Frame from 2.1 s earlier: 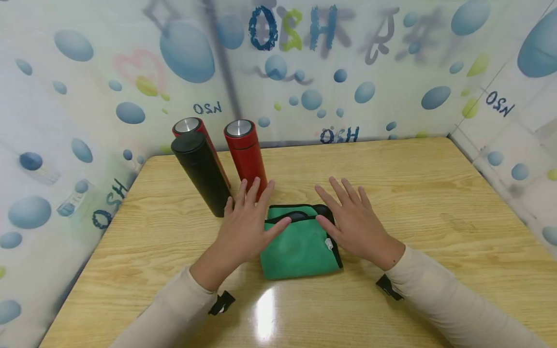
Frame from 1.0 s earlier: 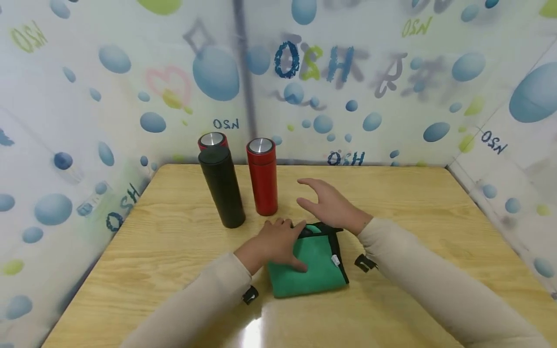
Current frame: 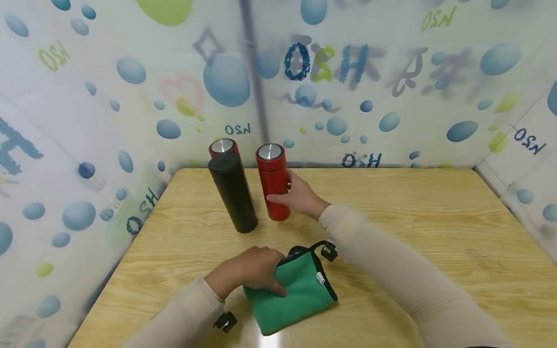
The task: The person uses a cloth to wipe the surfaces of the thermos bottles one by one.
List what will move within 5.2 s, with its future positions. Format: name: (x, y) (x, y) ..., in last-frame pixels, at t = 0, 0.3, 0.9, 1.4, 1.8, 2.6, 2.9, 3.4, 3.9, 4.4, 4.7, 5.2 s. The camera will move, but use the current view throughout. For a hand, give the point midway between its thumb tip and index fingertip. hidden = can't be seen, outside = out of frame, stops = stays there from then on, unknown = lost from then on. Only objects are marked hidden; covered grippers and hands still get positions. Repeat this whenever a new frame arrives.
green cloth with black trim: (292, 292) (285, 297) (258, 233) (280, 213) (291, 216) (291, 218) (287, 215) (292, 225) (288, 220) (291, 226) (284, 218) (289, 225)
red thermos bottle: (274, 183) (281, 188) (325, 213) (320, 227) stops
left hand: (280, 283) (276, 288) (249, 230) (272, 211) (293, 217) (292, 220) (291, 223) stops
right hand: (267, 182) (275, 187) (316, 213) (312, 230) (311, 230) (315, 231) (315, 232) (314, 231) (313, 235) (313, 236) stops

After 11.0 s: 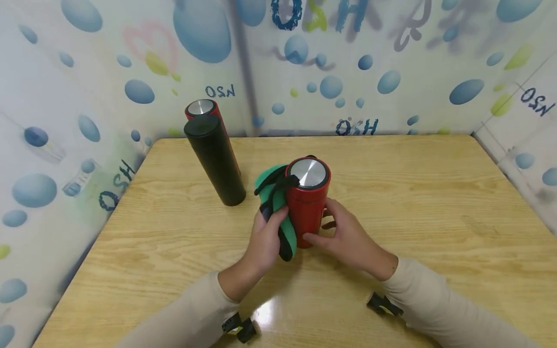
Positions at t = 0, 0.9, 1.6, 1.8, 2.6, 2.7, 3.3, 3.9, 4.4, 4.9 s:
green cloth with black trim: (275, 203) (274, 198) (274, 179) (307, 160) (313, 177) (315, 177) (314, 178) (274, 186) (279, 210) (294, 229)
red thermos bottle: (306, 204) (308, 204) (309, 206) (309, 214) (305, 228) (307, 229) (305, 229) (309, 210) (314, 202) (330, 193)
left hand: (284, 198) (283, 198) (281, 183) (297, 168) (302, 186) (303, 185) (302, 186) (273, 184) (277, 197) (288, 209)
right hand: (302, 218) (304, 216) (300, 216) (300, 216) (298, 221) (298, 222) (297, 223) (300, 219) (307, 215) (317, 206)

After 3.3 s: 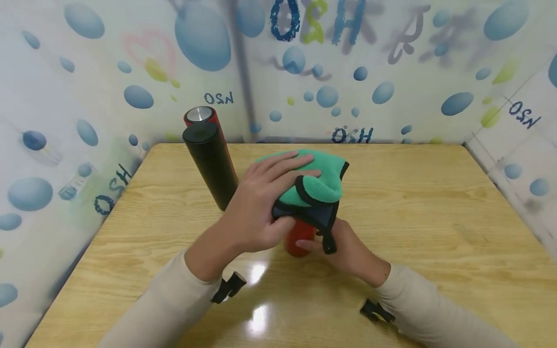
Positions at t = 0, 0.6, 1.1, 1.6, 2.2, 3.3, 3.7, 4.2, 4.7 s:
green cloth with black trim: (310, 185) (270, 192) (275, 215) (290, 234) (290, 235) (296, 228) (297, 229) (278, 235) (225, 258)
red thermos bottle: (300, 235) (304, 215) (310, 208) (326, 199) (327, 197) (405, 148) (407, 150) stops
left hand: (298, 192) (269, 190) (273, 203) (284, 215) (286, 215) (284, 214) (284, 212) (262, 217) (205, 237)
right hand: (293, 228) (296, 225) (303, 220) (313, 211) (314, 210) (396, 153) (400, 154) (405, 150) (295, 175)

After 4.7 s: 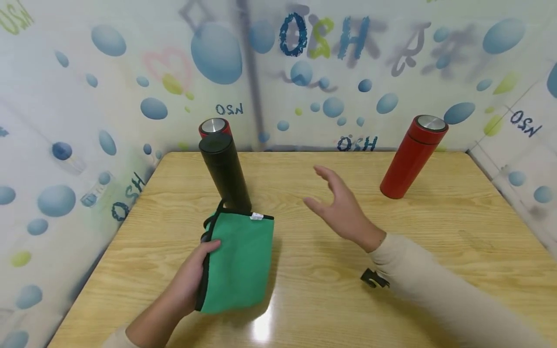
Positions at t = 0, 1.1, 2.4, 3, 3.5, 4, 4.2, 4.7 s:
green cloth with black trim: (237, 261) (206, 273) (268, 214) (290, 189) (297, 192) (295, 200) (294, 200) (292, 194)
black thermos bottle: (226, 175) (227, 177) (318, 218) (322, 216) stops
left hand: (218, 240) (181, 250) (251, 196) (283, 179) (298, 192) (300, 195) (299, 196) (294, 189)
right hand: (304, 182) (227, 181) (312, 221) stops

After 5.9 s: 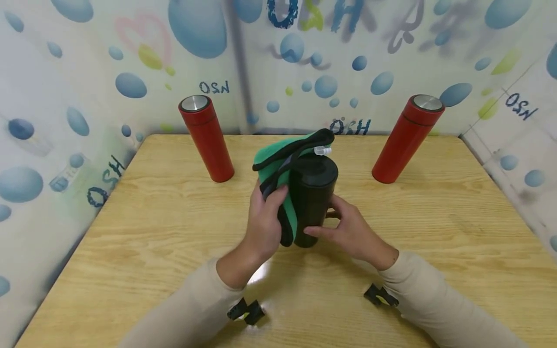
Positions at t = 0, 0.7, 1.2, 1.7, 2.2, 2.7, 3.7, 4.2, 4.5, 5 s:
right hand: (303, 212) (306, 208) (306, 207) (306, 208) (302, 199) stops

